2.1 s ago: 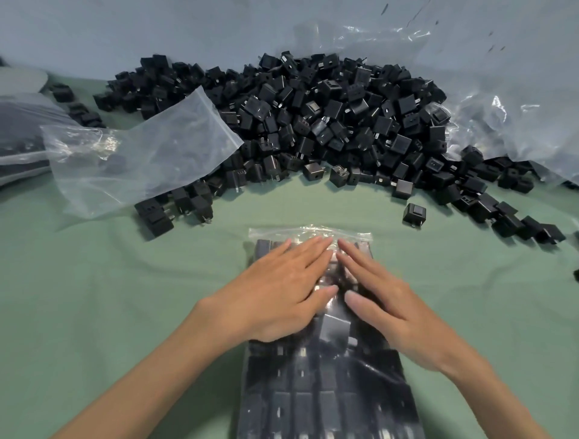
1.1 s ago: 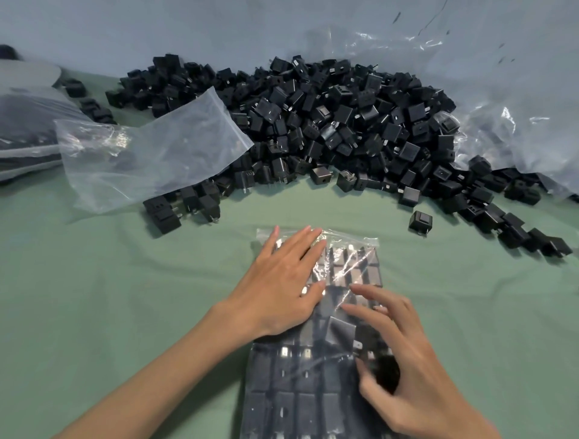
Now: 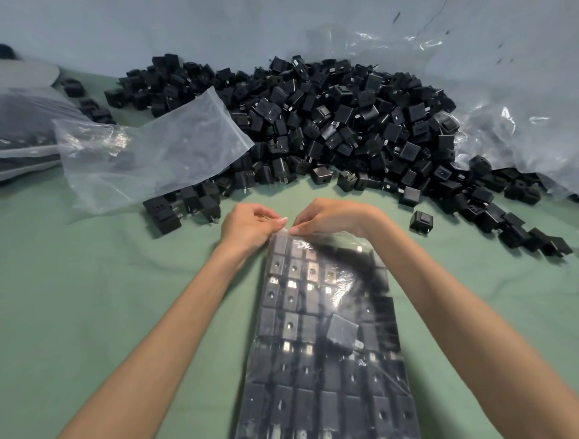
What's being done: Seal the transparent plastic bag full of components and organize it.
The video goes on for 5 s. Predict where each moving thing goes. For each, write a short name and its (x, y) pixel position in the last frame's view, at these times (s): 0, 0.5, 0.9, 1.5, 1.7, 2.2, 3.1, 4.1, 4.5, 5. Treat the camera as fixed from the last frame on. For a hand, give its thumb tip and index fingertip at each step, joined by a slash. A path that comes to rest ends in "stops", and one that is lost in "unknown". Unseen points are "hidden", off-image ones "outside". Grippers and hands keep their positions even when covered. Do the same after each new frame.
left hand: (289, 221)/(279, 219) (282, 229)/(273, 234) (270, 239)/(266, 245) (278, 231)/(271, 242) (277, 232)/(269, 242) (285, 231)/(279, 237) (286, 241)/(284, 237) (302, 246)/(297, 249) (310, 248)/(307, 251) (331, 248)/(321, 253)
right hand: (285, 230)/(292, 235) (279, 227)/(285, 232) (282, 234)/(281, 240) (279, 231)/(283, 235) (280, 232)/(286, 231) (295, 236)/(296, 237) (305, 239)/(305, 241) (306, 245)/(307, 251) (335, 247)/(337, 253) (328, 239)/(332, 242)

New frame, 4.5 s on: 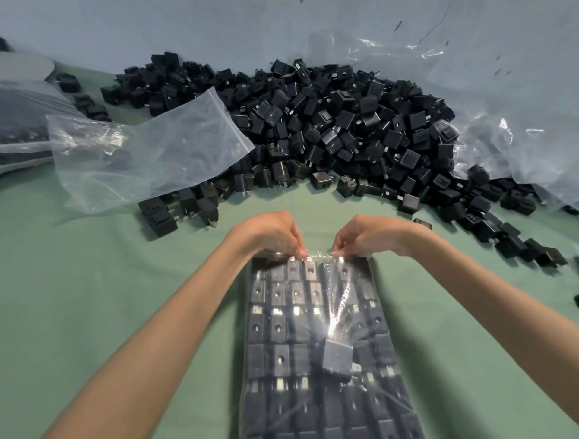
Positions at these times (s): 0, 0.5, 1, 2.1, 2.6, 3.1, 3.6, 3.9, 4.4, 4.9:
left hand: (309, 254)/(306, 257) (331, 254)/(320, 260) (326, 254)/(316, 259) (317, 254)/(314, 255) (299, 255)/(299, 259) (303, 256)/(300, 258) (306, 254)/(302, 257) (274, 254)/(268, 261) (270, 256)/(262, 261) (258, 260)/(255, 264)
right hand: (334, 254)/(336, 260) (327, 245)/(332, 248) (351, 248)/(356, 258) (334, 251)/(339, 255) (340, 247)/(338, 256) (321, 253)/(322, 255) (303, 254)/(312, 259) (299, 256)/(301, 255) (300, 254)/(300, 256) (278, 256)/(280, 260)

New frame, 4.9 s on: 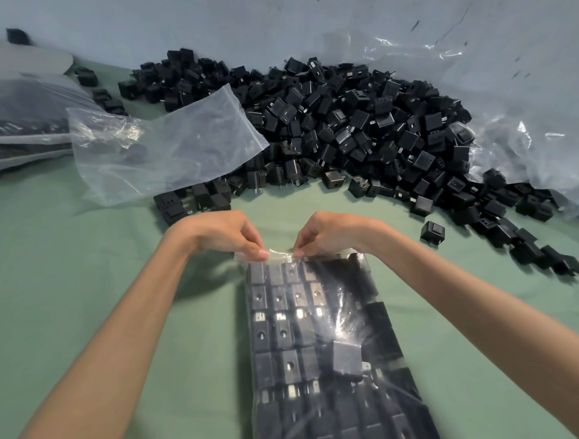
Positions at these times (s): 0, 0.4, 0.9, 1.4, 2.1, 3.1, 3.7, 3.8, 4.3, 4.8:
left hand: (270, 257)/(267, 261) (261, 259)/(255, 261) (269, 255)/(264, 259) (265, 253)/(261, 258) (285, 256)/(279, 257) (295, 253)/(292, 259) (287, 253)/(285, 260) (286, 255)/(284, 261) (304, 250)/(303, 251) (312, 252)/(306, 258)
right hand: (289, 254)/(291, 257) (294, 250)/(296, 258) (264, 255)/(267, 256) (268, 250)/(272, 253) (316, 251)/(309, 251) (311, 252)/(313, 255) (309, 252)/(309, 254) (310, 251)/(313, 256) (343, 250)/(349, 255) (350, 251)/(351, 255)

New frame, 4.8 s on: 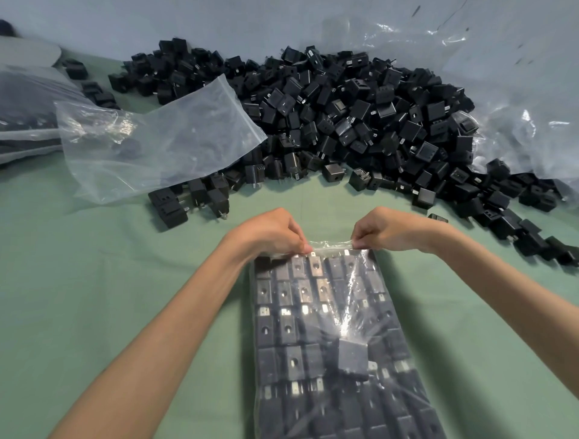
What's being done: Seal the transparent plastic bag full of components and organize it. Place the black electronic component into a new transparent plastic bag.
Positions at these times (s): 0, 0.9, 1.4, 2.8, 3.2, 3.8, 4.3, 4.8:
clear plastic bag packed with black components: (334, 353) (333, 353) (332, 356) hidden hidden (11, 267) stops
loose transparent zip bag: (160, 141) (160, 141) (160, 141) hidden hidden hidden (268, 284) (299, 350)
right hand: (352, 246)/(354, 250) (313, 246)/(316, 249) (311, 248)/(310, 251) unknown

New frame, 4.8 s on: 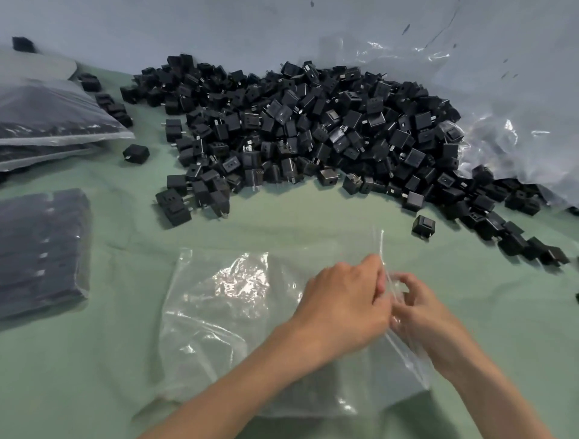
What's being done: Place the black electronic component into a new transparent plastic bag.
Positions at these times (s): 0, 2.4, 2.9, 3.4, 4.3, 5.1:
loose transparent zip bag: (289, 330) (358, 291) (349, 302) (327, 292) (307, 284) (324, 296)
black plug-shaped component: (422, 227) (248, 288) (226, 271) (222, 283) (198, 287) (206, 308)
black plug-shaped component: hidden (382, 198) (382, 198) (382, 198) (410, 309) (235, 290)
left hand: (377, 287)/(373, 287) (260, 292)/(241, 294) (249, 287)/(248, 271) (246, 288)/(240, 288) (230, 278)/(227, 272) (242, 304)/(240, 257)
right hand: (369, 301)/(374, 281) (257, 285)/(246, 279) (296, 279)/(282, 265) (431, 321)/(421, 330) (410, 330)/(377, 284) (237, 305)/(249, 286)

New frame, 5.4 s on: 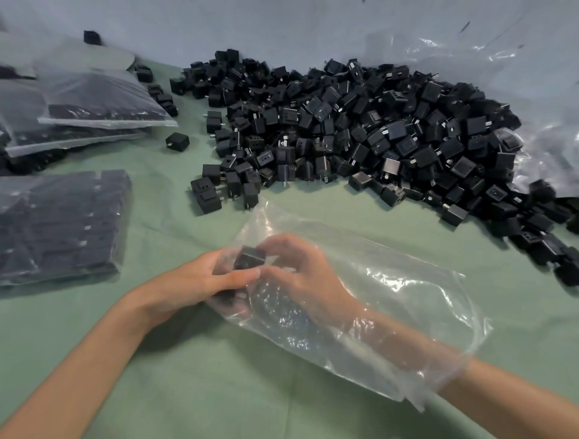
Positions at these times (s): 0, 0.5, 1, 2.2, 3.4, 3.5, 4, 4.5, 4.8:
loose transparent zip bag: (351, 306) (348, 310) (338, 299) (315, 282) (326, 297) (321, 296) (315, 279) (317, 281) (316, 284)
black plug-shaped component: (226, 297) (213, 301) (214, 299) (208, 292) (204, 296) (202, 295) (200, 283) (204, 287) (204, 288)
black plug-shaped component: (249, 261) (223, 285) (224, 284) (218, 279) (215, 284) (213, 281) (211, 268) (213, 274) (214, 275)
black plug-shaped component: (392, 194) (392, 194) (392, 194) (394, 300) (226, 258) (222, 253) (212, 245) (214, 250) (215, 251)
left hand: (261, 271)/(270, 258) (256, 248)/(261, 263) (251, 257)/(251, 267) (247, 252)/(245, 266) (258, 251)/(255, 272) (250, 246)/(246, 271) (244, 237)/(234, 254) (247, 242)/(232, 256) (248, 243)/(235, 265)
right hand: (255, 269)/(256, 249) (245, 294)/(240, 284) (338, 301)/(318, 285) (401, 309)/(378, 270) (292, 247)/(270, 259) (310, 245)/(285, 268) (398, 324)/(412, 333) (432, 214)/(443, 203) (442, 227)/(462, 220)

